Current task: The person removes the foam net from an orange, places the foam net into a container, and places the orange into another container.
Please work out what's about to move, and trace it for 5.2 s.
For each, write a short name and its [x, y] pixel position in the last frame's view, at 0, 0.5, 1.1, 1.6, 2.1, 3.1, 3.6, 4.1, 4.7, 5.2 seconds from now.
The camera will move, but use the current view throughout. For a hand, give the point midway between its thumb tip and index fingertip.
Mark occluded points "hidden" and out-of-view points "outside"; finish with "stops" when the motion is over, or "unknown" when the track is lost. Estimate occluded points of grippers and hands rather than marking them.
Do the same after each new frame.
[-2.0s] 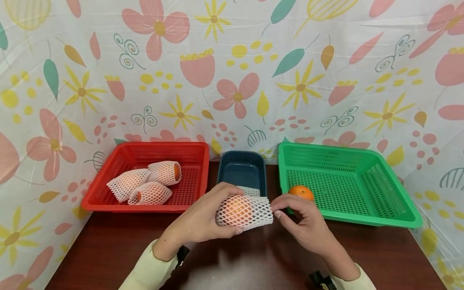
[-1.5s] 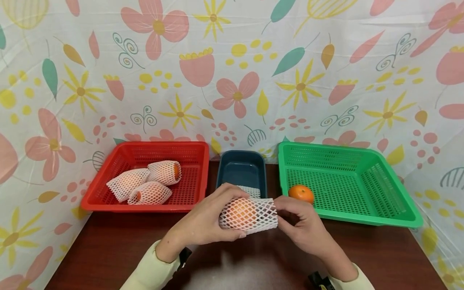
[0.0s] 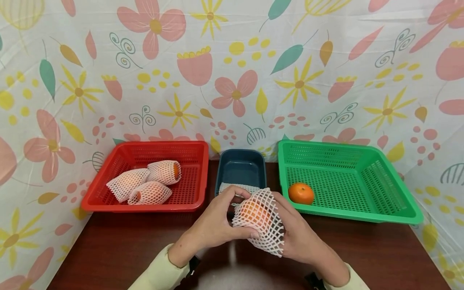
orange: [256, 214] [257, 215] [261, 216] [264, 214] [268, 212] [282, 202] [290, 196] [298, 190] [307, 186] [311, 182]
white foam net: [260, 219] [261, 220] [263, 221] [264, 219] [265, 218] [247, 201] [245, 196] [242, 192] stops
left hand: [261, 215] [261, 215] [259, 218] [257, 218] [255, 218] [240, 195] [238, 189] [237, 185] [238, 176] [242, 181]
right hand: [260, 220] [261, 221] [264, 222] [266, 219] [270, 218] [287, 203] [296, 197] [304, 191] [314, 185] [316, 182]

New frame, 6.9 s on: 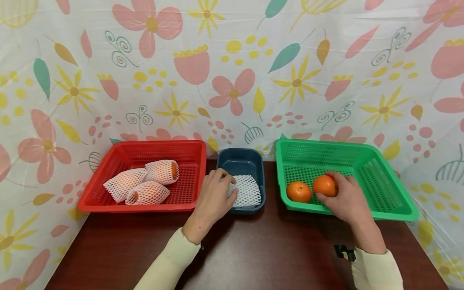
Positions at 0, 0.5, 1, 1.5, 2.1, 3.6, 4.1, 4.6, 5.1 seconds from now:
left hand: [243, 187] [233, 181] [217, 180] [197, 179] [174, 179] [154, 188] [157, 189] [154, 187] [154, 183]

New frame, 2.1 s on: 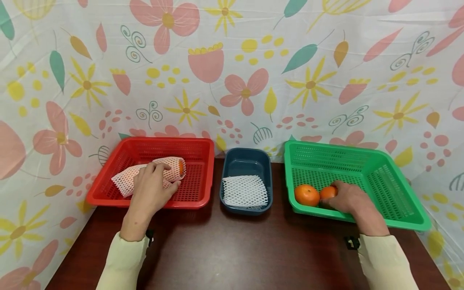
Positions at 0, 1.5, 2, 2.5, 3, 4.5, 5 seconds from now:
orange: hidden [156, 189] [157, 189] [157, 187] [156, 183] [182, 176] [207, 187]
white foam net: hidden [160, 189] [162, 189] [161, 187] [160, 184] [184, 177] [207, 188]
left hand: [181, 176] [161, 184] [164, 185] [161, 183] [162, 180] [190, 174] [213, 185]
right hand: [335, 194] [341, 190] [342, 191] [344, 189] [338, 189] [328, 194] [324, 196]

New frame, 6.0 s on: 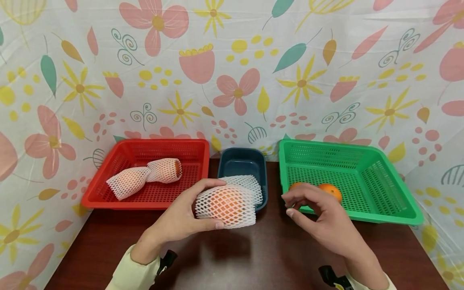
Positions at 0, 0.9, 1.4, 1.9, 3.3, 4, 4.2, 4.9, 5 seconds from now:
orange: [226, 205] [237, 214] [239, 215] [241, 218] [249, 221] [256, 227] [257, 227] [261, 225] [262, 225]
white foam net: [226, 206] [237, 215] [239, 216] [241, 218] [244, 222] [242, 222] [241, 222] [240, 215] [239, 215]
left hand: [231, 202] [242, 211] [244, 214] [247, 216] [249, 219] [246, 219] [246, 219] [241, 209] [240, 208]
right hand: [293, 206] [275, 218] [269, 223] [266, 227] [253, 228] [254, 231] [256, 231] [261, 229] [261, 229]

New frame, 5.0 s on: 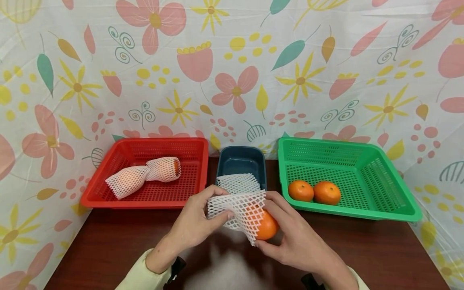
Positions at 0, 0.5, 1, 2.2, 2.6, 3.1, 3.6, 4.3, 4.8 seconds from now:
orange: [261, 223] [266, 221] [269, 217] [282, 204] [288, 199] [295, 193] [300, 186] [306, 176] [309, 168]
white foam net: [239, 213] [235, 207] [232, 200] [243, 184] [243, 185] [244, 188] stops
left hand: [239, 206] [236, 200] [230, 191] [241, 174] [243, 173] [245, 176] [245, 177] [240, 175] [231, 171]
right hand: [260, 227] [263, 223] [266, 218] [279, 204] [285, 198] [293, 192] [299, 185] [306, 173] [309, 166]

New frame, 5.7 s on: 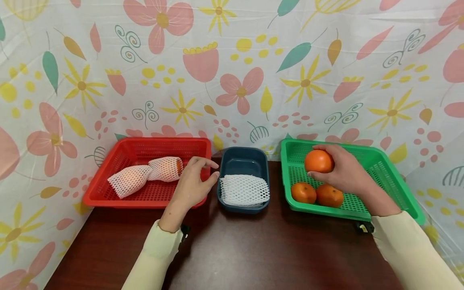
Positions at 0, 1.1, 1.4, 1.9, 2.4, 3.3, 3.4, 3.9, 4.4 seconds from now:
orange: [319, 164] [316, 166] [315, 167] [316, 172] [315, 173] stops
left hand: [225, 171] [223, 170] [216, 168] [207, 167] [200, 167] [187, 166] [186, 166] [180, 165] [180, 164]
right hand: [318, 161] [318, 167] [318, 170] [319, 173] [324, 176] [331, 172] [332, 171] [326, 177] [319, 175]

